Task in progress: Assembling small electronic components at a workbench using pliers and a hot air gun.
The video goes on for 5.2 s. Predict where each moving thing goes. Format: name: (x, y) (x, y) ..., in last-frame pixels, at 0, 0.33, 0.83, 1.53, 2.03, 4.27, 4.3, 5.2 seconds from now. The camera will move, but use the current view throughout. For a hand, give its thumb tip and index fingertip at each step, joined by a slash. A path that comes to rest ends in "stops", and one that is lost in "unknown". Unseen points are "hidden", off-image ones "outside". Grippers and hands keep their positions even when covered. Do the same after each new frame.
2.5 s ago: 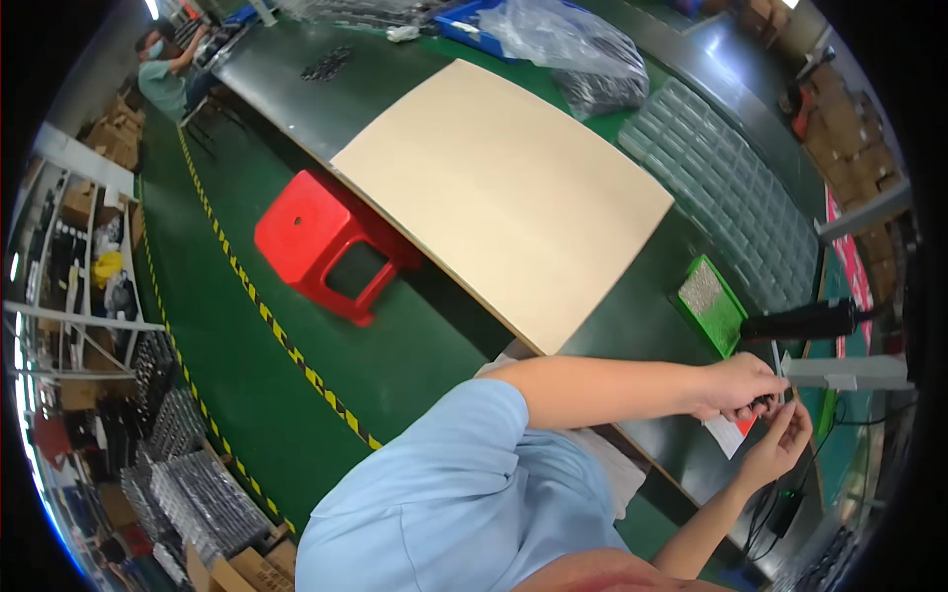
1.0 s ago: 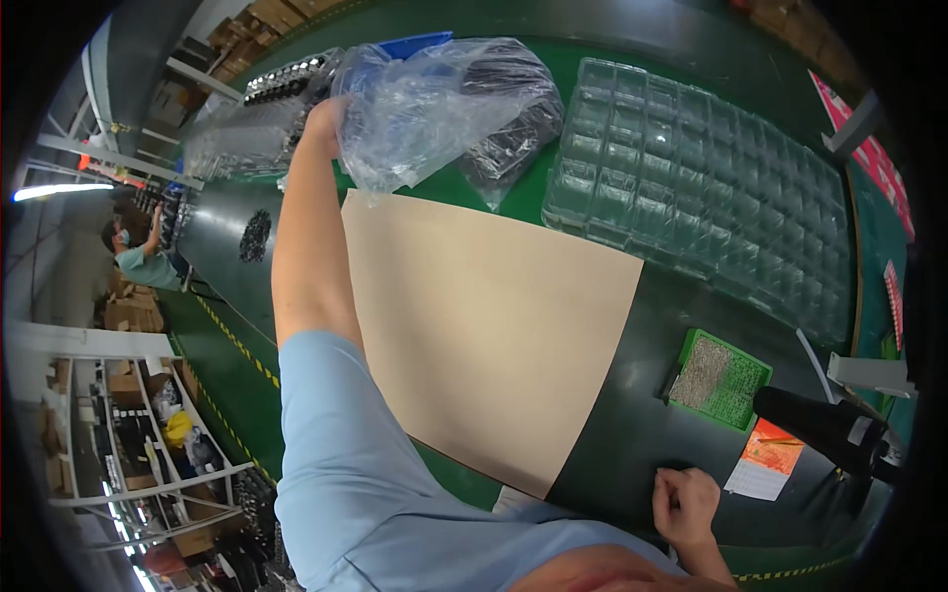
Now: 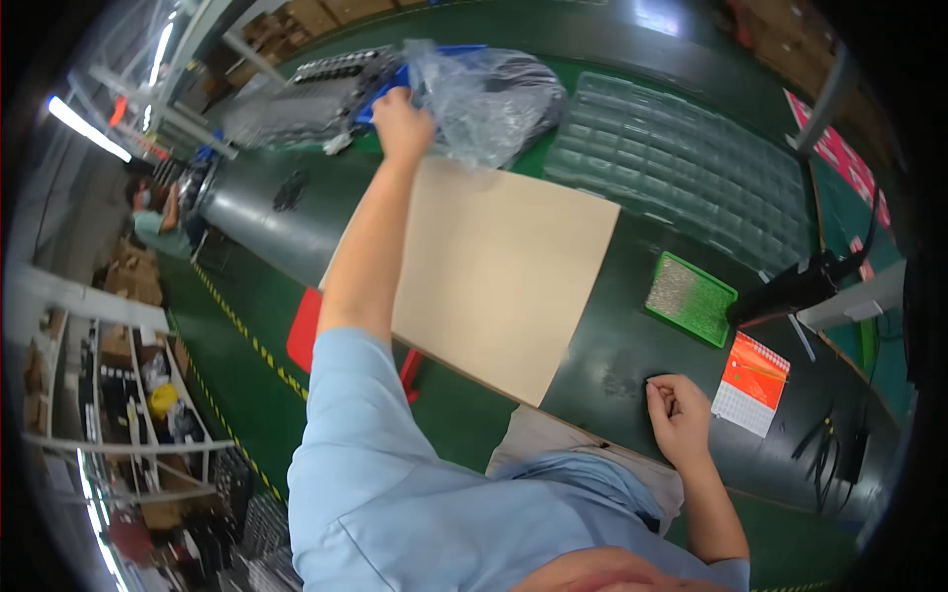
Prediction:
clear plastic bag: (467, 107) (456, 102) (457, 101) (460, 106) (468, 110) (489, 124) stops
small black plastic sprue with parts: hidden hidden hidden hidden hidden (484, 198) (496, 212) (652, 364)
small black plastic sprue with parts: hidden hidden hidden hidden hidden (483, 195) (495, 210) (655, 367)
left hand: (433, 105)/(421, 93) (496, 97)/(486, 93) (505, 91)/(500, 80) (497, 114)/(492, 114) (507, 110)/(500, 108) (487, 201)/(479, 196) (503, 219)/(493, 212) (644, 360)/(643, 355)

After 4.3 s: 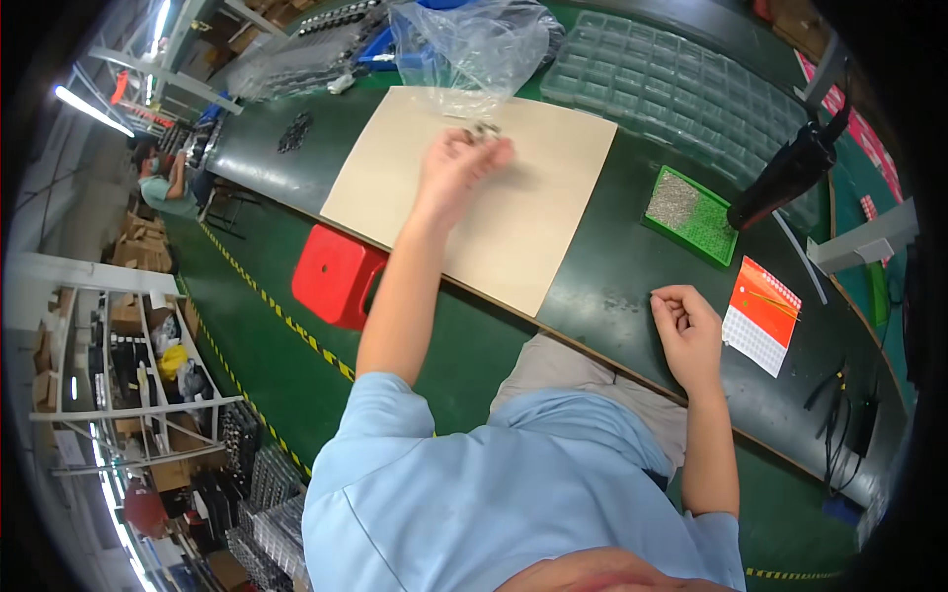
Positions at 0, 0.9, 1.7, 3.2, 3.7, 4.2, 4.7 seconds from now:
black and yellow cutting pliers: (834, 382) (834, 382) (834, 382) (834, 382) (834, 382) (835, 368) (756, 311)
small black plastic sprue with parts: (481, 133) (648, 279) (652, 287) (647, 270) (648, 256) (646, 249) (649, 240)
small black plastic sprue with parts: (481, 133) (652, 282) (656, 290) (672, 300) (664, 292) (655, 284) (647, 276)
left hand: (488, 139)/(479, 134) (639, 273)/(638, 269) (642, 294)/(652, 276) (642, 289)/(648, 271) (649, 244)/(643, 240) (639, 247)/(641, 232) (643, 226)/(650, 217)
right hand: (655, 302)/(656, 296) (662, 296)/(664, 291) (668, 295)/(667, 286) (681, 306)/(685, 293) (800, 332)/(813, 331) (821, 371)/(844, 368) (751, 337)/(754, 289)

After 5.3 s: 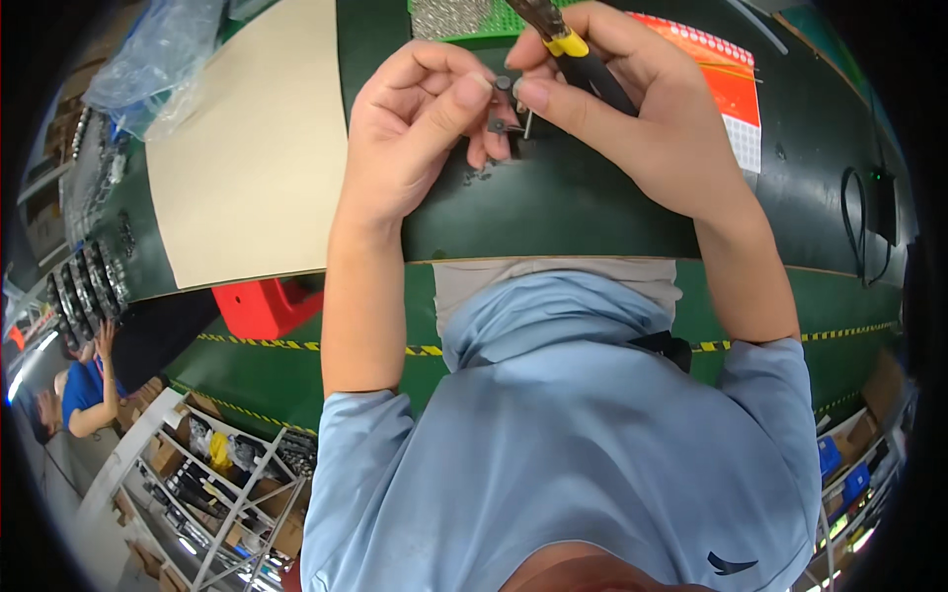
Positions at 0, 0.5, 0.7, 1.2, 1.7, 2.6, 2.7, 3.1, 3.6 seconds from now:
black and yellow cutting pliers: (569, 47) (565, 45) (547, 54) (537, 77) (538, 78) (548, 82) (551, 77) (540, 95) (542, 99)
small black plastic sprue with parts: (518, 110) (473, 100) (450, 83) (446, 84) (456, 86) (449, 83) (459, 78) (431, 75) (442, 73)
left hand: (469, 84)/(484, 79) (446, 74)/(473, 87) (415, 76)/(440, 83) (409, 73)/(442, 90) (407, 73)/(464, 68) (414, 125)/(445, 129) (415, 117)/(444, 122) (390, 119)/(415, 121) (399, 112)/(427, 117)
right hand: (526, 92)/(512, 57) (558, 77)/(562, 26) (557, 69)/(536, 19) (550, 87)/(507, 44) (551, 87)/(505, 41) (561, 89)/(521, 46) (563, 84)/(522, 41) (558, 101)/(504, 57) (557, 109)/(505, 65)

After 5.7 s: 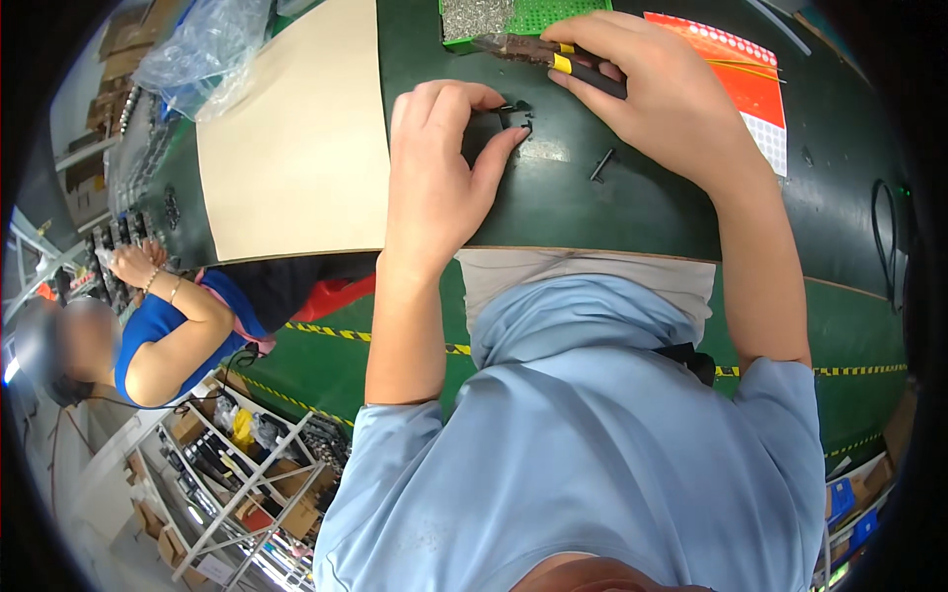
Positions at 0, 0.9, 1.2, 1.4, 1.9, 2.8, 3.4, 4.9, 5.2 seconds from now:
black and yellow cutting pliers: (557, 61) (610, 20) (610, 19) (595, 41) (604, 28) (585, 66) (593, 69) (626, 24) (602, 56)
small black plastic sprue with parts: (515, 115) (549, 53) (563, 52) (568, 88) (522, 57) (521, 59) (503, 43) (591, 154) hidden
left hand: (511, 130)/(496, 101) (538, 70)/(532, 50) (510, 56)/(523, 54) (516, 54)/(537, 79) (464, 43)/(497, 66) (450, 45)/(492, 75) (442, 43)/(482, 55) (455, 34)/(478, 61) (432, 23)/(453, 45)
right hand: (563, 75)/(551, 39) (558, 47)/outside (602, 85)/(599, 21) (557, 80)/(529, 34) (564, 48)/(559, 0) (579, 76)/(546, 32) (595, 85)/(555, 36) (599, 38)/outside (578, 69)/(577, 34)

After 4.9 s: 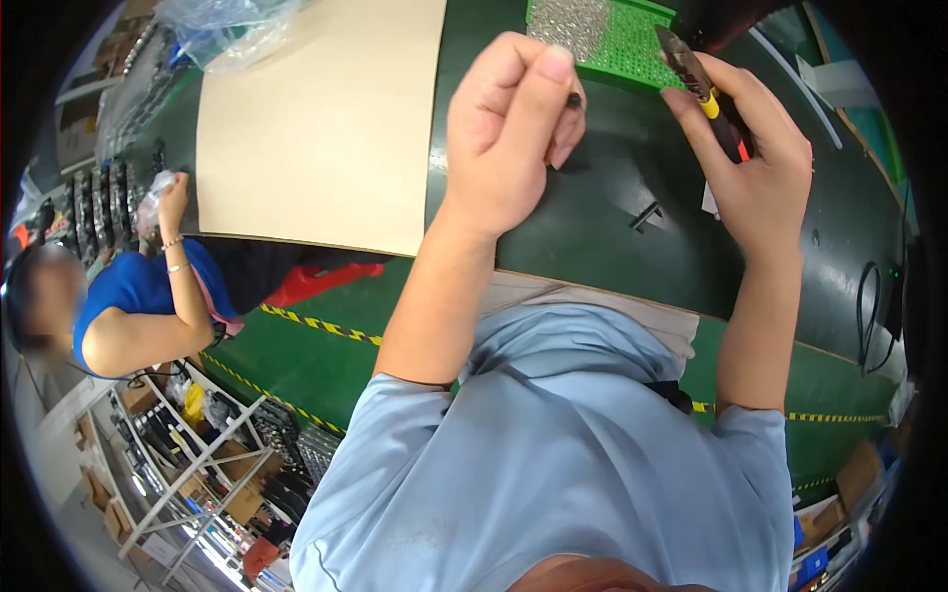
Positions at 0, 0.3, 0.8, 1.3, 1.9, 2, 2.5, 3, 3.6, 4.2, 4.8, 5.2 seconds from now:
black and yellow cutting pliers: (704, 96) (670, 117) (599, 177) (633, 146) (636, 177) (632, 174) (620, 167) (619, 167) (561, 113) (526, 117) (560, 99) (573, 95)
left hand: (556, 58)/(568, 92) (525, 36)/(535, 64) (484, 112)/(468, 121) (488, 137)/(461, 99) (519, 122)/(515, 109) (518, 122)/(511, 110) (504, 136)/(500, 118) (507, 122)/(502, 112) (401, 123)/(410, 111) (508, 138)/(501, 129) (515, 127)/(521, 117) (497, 106)/(511, 89)
right hand: (673, 99)/(681, 59) (643, 121)/(653, 88) (617, 186)/(600, 161) (648, 164)/(639, 135) (644, 215)/(641, 165) (641, 210)/(638, 163) (626, 194)/(625, 155) (629, 193)/(632, 161) (557, 135)/(553, 96) (540, 130)/(532, 99) (540, 119)/(540, 82) (541, 107)/(544, 73)

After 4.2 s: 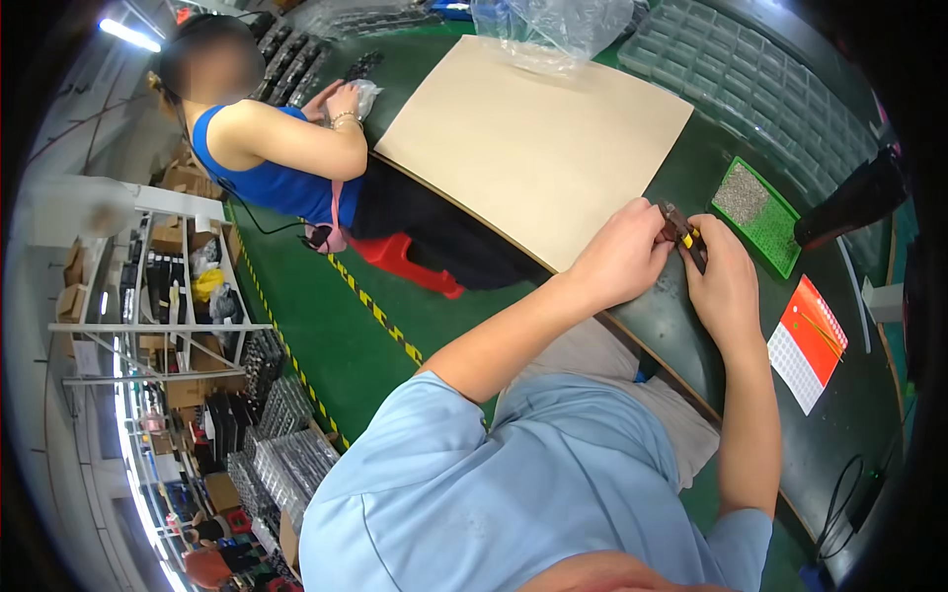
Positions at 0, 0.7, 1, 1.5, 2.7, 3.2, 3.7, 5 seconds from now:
black and yellow cutting pliers: (686, 237) (718, 236) (729, 237) (691, 251) (678, 267) (682, 269) (683, 266) (801, 232)
left hand: (667, 244)/(666, 236) (680, 239)/(686, 235) (680, 219)/(692, 213) (485, 97)/(494, 88) (429, 74)/(435, 70) (416, 74)/(417, 76) (485, 68)/(479, 53) (721, 324)/(733, 312)
right hand: (689, 251)/(696, 228) (700, 242)/(712, 219) (708, 235)/(721, 216) (686, 259)/(693, 236) (676, 278)/(681, 255) (678, 281)/(684, 260) (677, 276)/(684, 254) (781, 216)/(794, 209)

